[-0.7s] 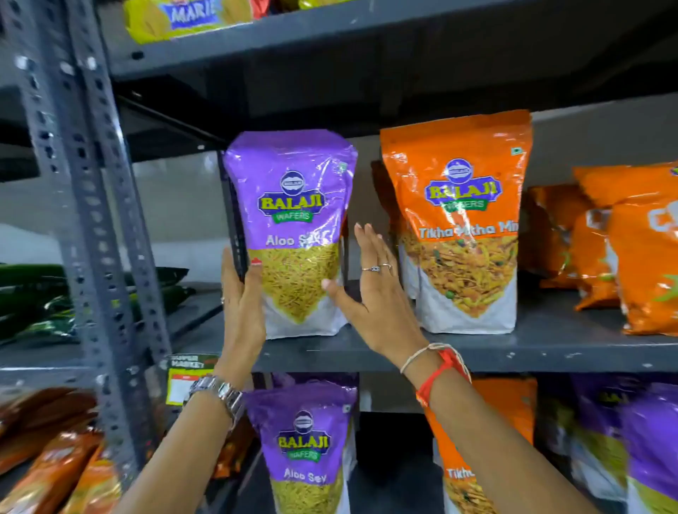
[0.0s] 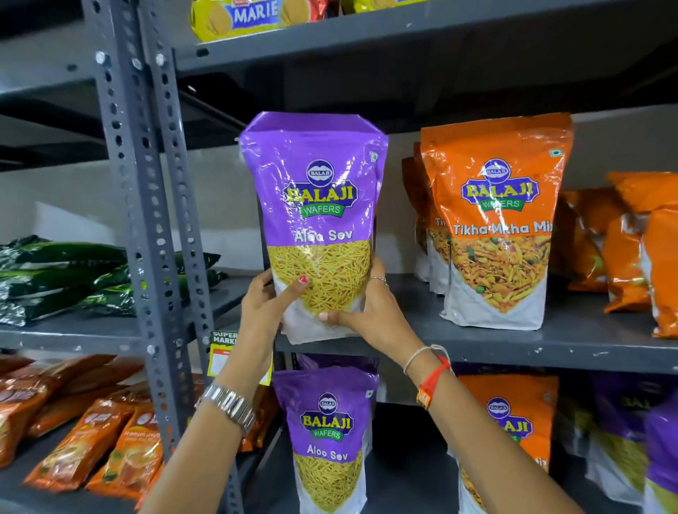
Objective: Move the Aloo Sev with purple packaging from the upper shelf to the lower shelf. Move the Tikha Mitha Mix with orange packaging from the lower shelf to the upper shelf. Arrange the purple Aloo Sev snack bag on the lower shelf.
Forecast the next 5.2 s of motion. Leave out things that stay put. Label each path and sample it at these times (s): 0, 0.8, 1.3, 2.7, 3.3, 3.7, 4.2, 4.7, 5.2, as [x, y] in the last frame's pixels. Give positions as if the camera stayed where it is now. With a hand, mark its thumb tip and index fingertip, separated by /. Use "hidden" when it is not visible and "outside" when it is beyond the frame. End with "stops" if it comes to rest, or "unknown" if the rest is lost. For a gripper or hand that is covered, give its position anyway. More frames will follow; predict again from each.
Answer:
purple Aloo Sev bag: [316, 229] [351, 465] [401, 457] [398, 469] stops
orange Tikha Mitha Mix bag: [511, 440] [511, 440] [511, 440] [496, 469] [403, 313] [339, 211] [324, 226] [326, 231] [326, 231]
left hand: [305, 284]/[291, 268] outside outside/[381, 500] outside [411, 410]/[401, 379] [322, 264]/[325, 251] [302, 267]/[301, 259] [300, 274]/[287, 262] [337, 479]/[348, 477]
right hand: [315, 319]/[353, 252] outside/[387, 477] outside/[426, 471] outside [465, 433]/[484, 367] [359, 275]/[386, 250] [321, 277]/[356, 263] [352, 278]/[382, 258] [427, 456]/[436, 439]

